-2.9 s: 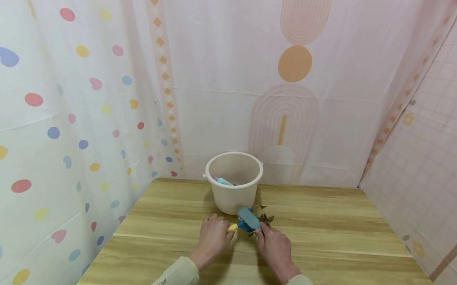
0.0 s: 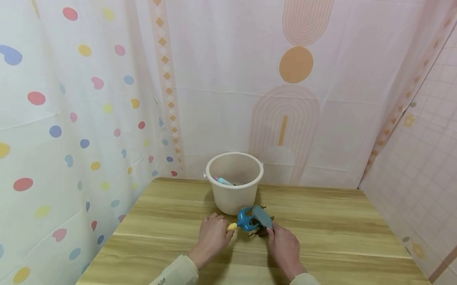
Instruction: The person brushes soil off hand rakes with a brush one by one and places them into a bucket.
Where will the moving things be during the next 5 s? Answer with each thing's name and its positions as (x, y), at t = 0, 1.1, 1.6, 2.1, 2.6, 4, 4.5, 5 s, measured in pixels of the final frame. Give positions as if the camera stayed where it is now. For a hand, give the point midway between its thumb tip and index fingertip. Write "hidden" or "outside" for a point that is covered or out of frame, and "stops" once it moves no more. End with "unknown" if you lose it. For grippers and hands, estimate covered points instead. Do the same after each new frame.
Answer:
gray-blue cleaning brush: (264, 219) (262, 216) (254, 216) (265, 215) (258, 212) (260, 212) (263, 214) (264, 214)

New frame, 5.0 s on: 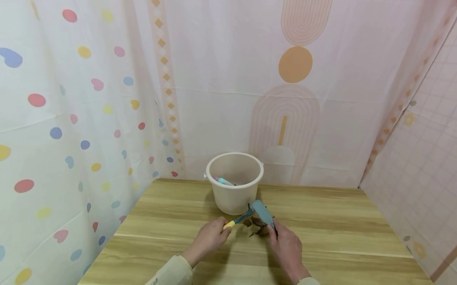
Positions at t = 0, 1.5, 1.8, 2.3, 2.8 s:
gray-blue cleaning brush: (264, 214) (259, 222) stops
right hand: (259, 222) (255, 228) stops

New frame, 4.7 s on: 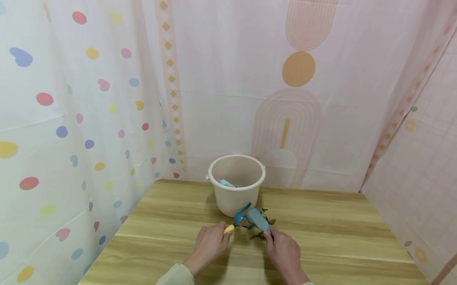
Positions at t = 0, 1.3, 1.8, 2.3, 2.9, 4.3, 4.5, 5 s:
gray-blue cleaning brush: (260, 221) (257, 225) (255, 221) (252, 225) (254, 222) (259, 226) stops

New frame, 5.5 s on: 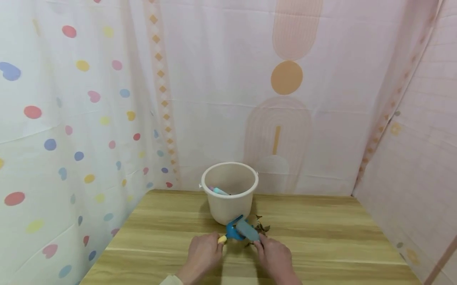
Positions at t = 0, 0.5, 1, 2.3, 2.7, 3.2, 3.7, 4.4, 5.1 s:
blue hand rake with yellow handle: (231, 233) (230, 233) (232, 233) (229, 220) (223, 192) (218, 170) (221, 172) (228, 184) (233, 190)
gray-blue cleaning brush: (249, 232) (265, 228) (251, 232) (280, 222) (281, 223) (281, 225) stops
left hand: (210, 243) (208, 243) (210, 242) (206, 226) (200, 201) (195, 178) (198, 177) (210, 182) (215, 184)
right hand: (247, 239) (257, 235) (246, 240) (272, 232) (274, 234) stops

